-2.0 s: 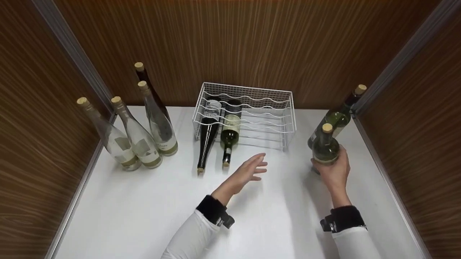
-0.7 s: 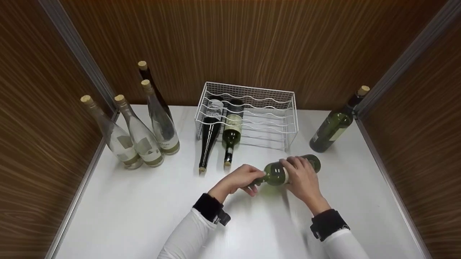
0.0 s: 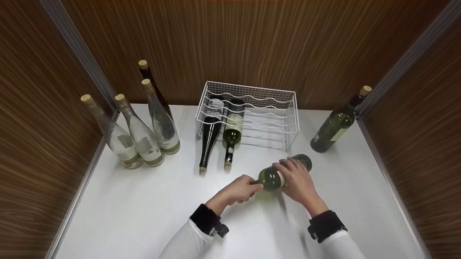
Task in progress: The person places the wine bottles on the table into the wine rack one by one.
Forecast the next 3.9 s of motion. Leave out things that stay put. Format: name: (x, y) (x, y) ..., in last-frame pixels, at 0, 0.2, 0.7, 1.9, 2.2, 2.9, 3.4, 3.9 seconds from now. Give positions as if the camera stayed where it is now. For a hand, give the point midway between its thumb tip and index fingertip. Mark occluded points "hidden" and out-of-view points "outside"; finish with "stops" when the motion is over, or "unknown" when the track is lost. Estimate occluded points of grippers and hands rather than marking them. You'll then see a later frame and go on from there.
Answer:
green wine bottle with cream label: (279, 175) (278, 176) (267, 172) (251, 158) (251, 154) (252, 148) (251, 143) (253, 139)
left hand: (262, 188) (262, 190) (254, 189) (247, 179) (249, 176) (253, 169) (254, 165) (256, 161)

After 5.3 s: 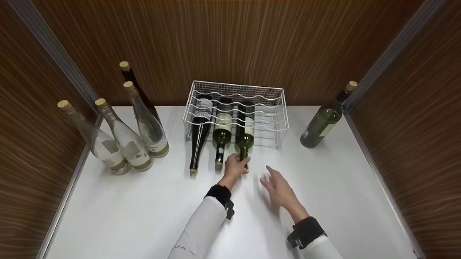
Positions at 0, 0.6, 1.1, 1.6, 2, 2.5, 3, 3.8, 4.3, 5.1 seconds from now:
left hand: (252, 156) (250, 152) (250, 153) (250, 153) (248, 151) (244, 152) (233, 155) (216, 157) (216, 159) (225, 155)
right hand: (267, 170) (268, 171) (268, 171) (268, 171) (267, 171) (268, 169) (275, 166) (320, 145) (332, 127) (334, 110)

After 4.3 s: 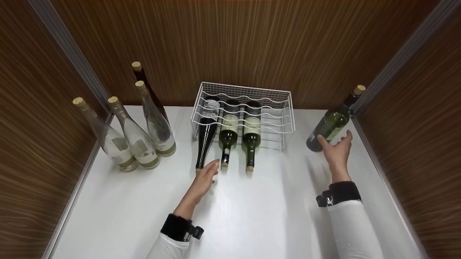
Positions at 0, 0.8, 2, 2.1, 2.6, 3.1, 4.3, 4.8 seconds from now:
green wine bottle with dark neck foil: (334, 121) (334, 121) (334, 126) (334, 127) (322, 134) (305, 142) (286, 167) (282, 169)
left hand: (222, 159) (231, 156) (260, 158) (260, 159) (260, 158) (259, 153) (268, 166) (265, 184)
right hand: (339, 131) (341, 114) (340, 117) (340, 118) (326, 125) (307, 140) (277, 167) (276, 172)

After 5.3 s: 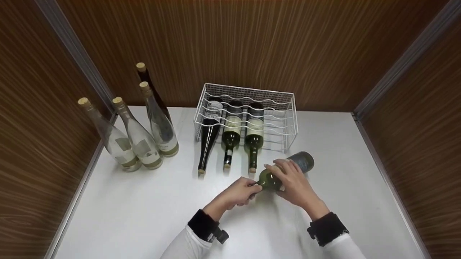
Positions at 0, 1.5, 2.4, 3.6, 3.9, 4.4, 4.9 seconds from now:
green wine bottle with dark neck foil: (281, 174) (267, 166) (271, 155) (275, 147) stops
left hand: (262, 190) (261, 188) (271, 178) (278, 168) (278, 169) (280, 185) (284, 183)
right hand: (274, 177) (289, 170) (291, 173) (299, 182) (296, 183) (296, 185) unknown

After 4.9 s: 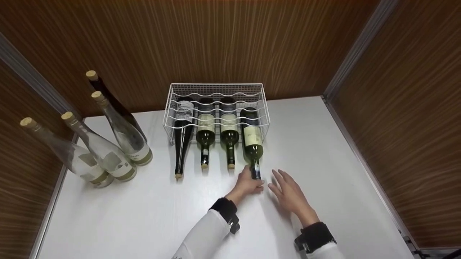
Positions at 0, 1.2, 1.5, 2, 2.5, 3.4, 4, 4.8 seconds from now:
green wine bottle with dark neck foil: (252, 142) (251, 130) stops
left hand: (264, 174) (260, 154) (259, 154) (258, 158) (246, 161) (164, 161) (122, 163) (106, 148)

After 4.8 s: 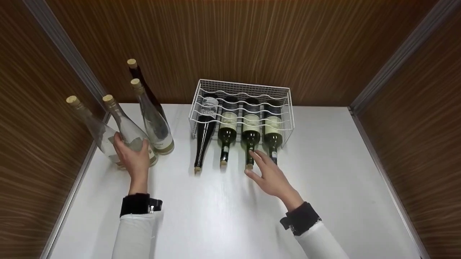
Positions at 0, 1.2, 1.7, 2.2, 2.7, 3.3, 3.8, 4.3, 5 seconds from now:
clear wine bottle with white and gold label: (133, 136) (138, 145) (156, 145) (174, 158) (190, 166) (198, 170) (205, 165) (214, 154) (241, 135)
left hand: (136, 134) (143, 135) (164, 140) (190, 150) (208, 163) (222, 172) (229, 173) (238, 171) (238, 171)
right hand: (252, 159) (244, 160) (242, 159) (243, 154) (243, 154) (234, 180) (239, 185) (243, 183) (260, 168)

